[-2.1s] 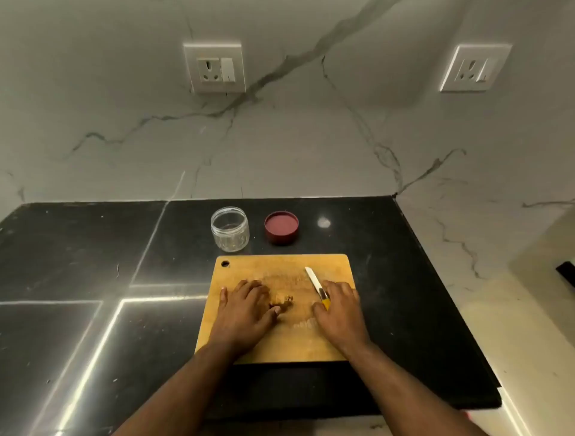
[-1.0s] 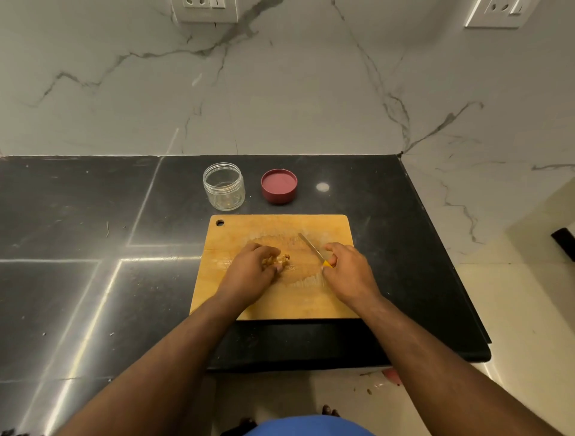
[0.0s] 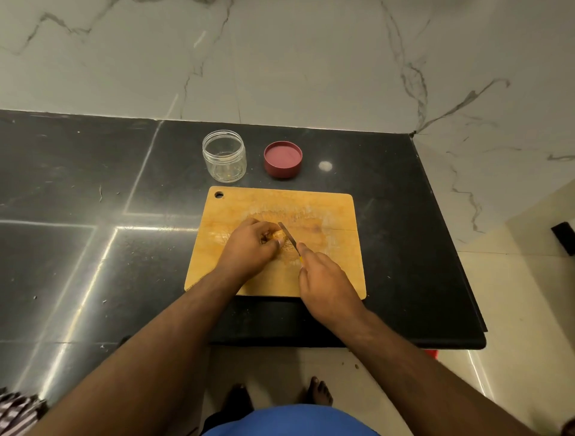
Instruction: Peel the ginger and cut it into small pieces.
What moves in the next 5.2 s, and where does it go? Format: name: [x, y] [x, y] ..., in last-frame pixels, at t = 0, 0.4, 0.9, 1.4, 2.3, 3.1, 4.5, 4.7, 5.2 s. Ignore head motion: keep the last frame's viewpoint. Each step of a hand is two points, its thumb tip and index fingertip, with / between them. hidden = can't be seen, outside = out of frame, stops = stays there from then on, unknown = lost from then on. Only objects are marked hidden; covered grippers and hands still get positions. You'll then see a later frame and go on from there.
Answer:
yellow-handled knife: [295, 245] [297, 244] [291, 238] [289, 236] [324, 256] [338, 263] [312, 262] stops
left hand: [281, 237]/[276, 223] [281, 235]/[276, 223] [280, 234]/[274, 221] [281, 233]/[275, 220] [281, 234]/[275, 223] [269, 239]/[276, 221] [285, 239]/[282, 227] stops
right hand: [302, 263]/[298, 236] [303, 260]/[299, 235] [303, 259]/[295, 232] [304, 260]/[296, 231] [331, 263]/[321, 240] [344, 277]/[336, 250] [318, 268]/[313, 250] [316, 268]/[310, 252] [313, 268]/[307, 253]

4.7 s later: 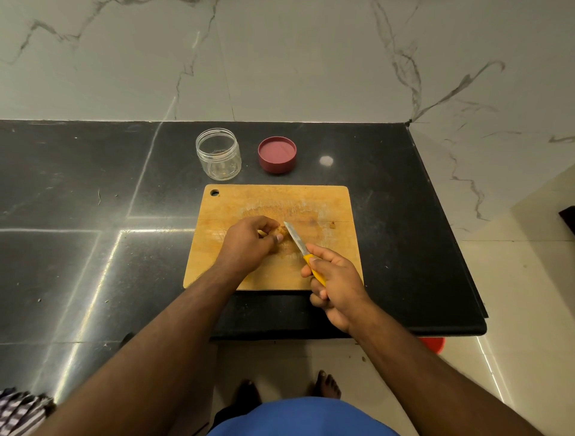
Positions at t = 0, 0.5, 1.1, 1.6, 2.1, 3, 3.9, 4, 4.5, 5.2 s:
yellow-handled knife: [306, 254] [305, 253] [312, 244] [363, 212] [366, 192] [370, 243] [349, 250] [336, 254] [299, 243] [296, 243]
right hand: [312, 261]/[306, 245] [309, 260]/[303, 246] [317, 251]/[311, 237] [367, 218]/[364, 195] [374, 210]/[370, 183] [372, 253]/[369, 231] [353, 260]/[346, 241] [343, 265]/[334, 244] [311, 267]/[301, 239] [320, 272]/[301, 239]

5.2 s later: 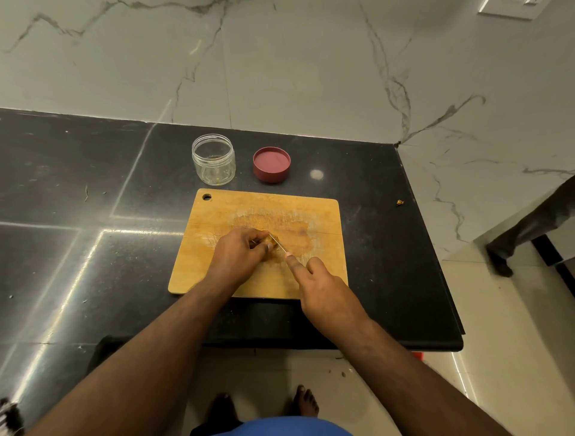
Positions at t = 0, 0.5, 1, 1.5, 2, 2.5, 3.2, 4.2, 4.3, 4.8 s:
yellow-handled knife: [286, 252] [330, 249] [346, 242] [367, 243] [368, 246] [370, 247] [393, 254] [357, 263] stops
piece of ginger: [268, 243] [281, 229] [318, 221] [337, 220] [341, 224] [341, 229] [366, 260] [330, 247] stops
left hand: [269, 241]/[264, 229] [284, 236]/[281, 222] [311, 220]/[316, 213] [336, 219]/[336, 210] [339, 222]/[339, 215] [339, 231]/[335, 222] [367, 259]/[370, 238] [327, 249]/[332, 239] stops
right hand: [308, 282]/[291, 248] [333, 258]/[329, 231] [352, 255]/[347, 225] [375, 254]/[366, 224] [377, 256]/[365, 229] [383, 258]/[367, 237] [397, 264]/[392, 241] [364, 273]/[355, 245] stops

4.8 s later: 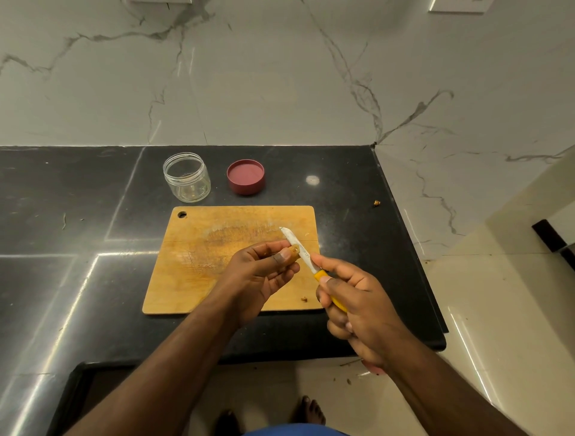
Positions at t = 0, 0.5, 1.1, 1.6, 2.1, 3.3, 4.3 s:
yellow-handled knife: [314, 270] [313, 272] [348, 266] [351, 278] [342, 283] [338, 315] [339, 293]
piece of ginger: [292, 253] [291, 254] [306, 259] [313, 259] [308, 255] [282, 259] [272, 265]
left hand: [289, 255]/[295, 246] [289, 256]/[292, 247] [306, 261]/[305, 253] [317, 260]/[312, 253] [304, 252]/[305, 249] [279, 259]/[279, 252] [270, 268]/[268, 261]
right hand: [323, 276]/[310, 254] [320, 281]/[307, 259] [352, 277]/[343, 253] [355, 290]/[350, 263] [347, 292]/[344, 264] [350, 331]/[333, 309] [347, 308]/[337, 282]

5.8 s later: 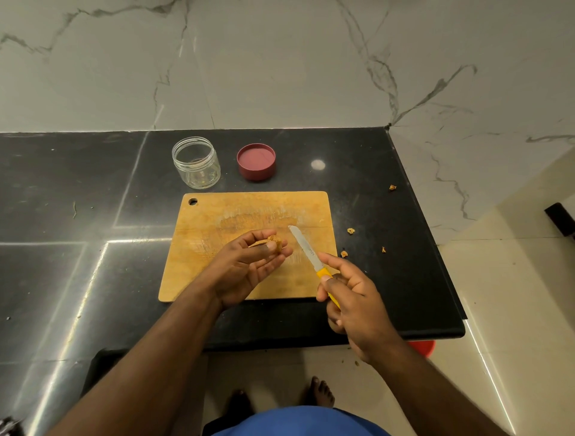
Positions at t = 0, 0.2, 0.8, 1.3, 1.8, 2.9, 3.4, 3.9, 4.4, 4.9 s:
yellow-handled knife: [319, 267] [315, 265] [313, 265] [314, 267] [317, 262] [348, 251] [375, 250] [371, 251] [361, 251] [335, 252]
piece of ginger: [276, 242] [279, 239] [285, 239] [287, 239] [287, 238] [291, 237] [327, 249] [328, 254] [296, 244] [269, 243]
left hand: [275, 250]/[277, 234] [277, 247]/[279, 231] [282, 243]/[283, 230] [286, 242]/[289, 230] [283, 240]/[286, 229] [302, 240]/[301, 227] [344, 249]/[351, 224] [346, 252]/[345, 220] [314, 244]/[306, 240] [268, 244]/[266, 231]
right hand: [324, 275]/[320, 251] [320, 274]/[315, 248] [317, 276]/[313, 246] [320, 277]/[312, 248] [323, 272]/[316, 243] [354, 261]/[347, 236] [379, 258]/[375, 234] [374, 258]/[371, 234] [365, 261]/[361, 238] [339, 265]/[330, 234]

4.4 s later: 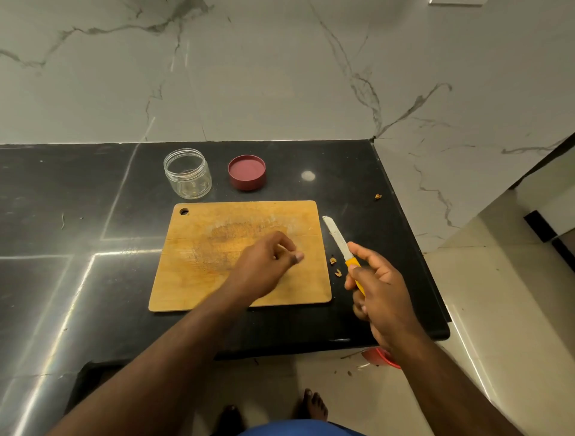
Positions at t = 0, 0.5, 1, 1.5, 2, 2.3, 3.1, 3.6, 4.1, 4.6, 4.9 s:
yellow-handled knife: [349, 257] [323, 258] [277, 260] [271, 257] [270, 252] [267, 251] [293, 269] [278, 261] [263, 251] stops
piece of ginger: [286, 252] [259, 251] [256, 249] [255, 249] stops
left hand: [303, 251]/[295, 248] [258, 252]/[257, 240] [257, 251]/[253, 237] [257, 251]/[253, 236] [257, 247]/[253, 234] stops
right hand: [352, 266]/[347, 244] [327, 271]/[319, 241] [282, 276]/[278, 248] [277, 274]/[271, 247] [278, 266]/[269, 241] [275, 264]/[267, 241] [300, 278]/[290, 253] [282, 271]/[275, 244] [274, 272]/[264, 245] stops

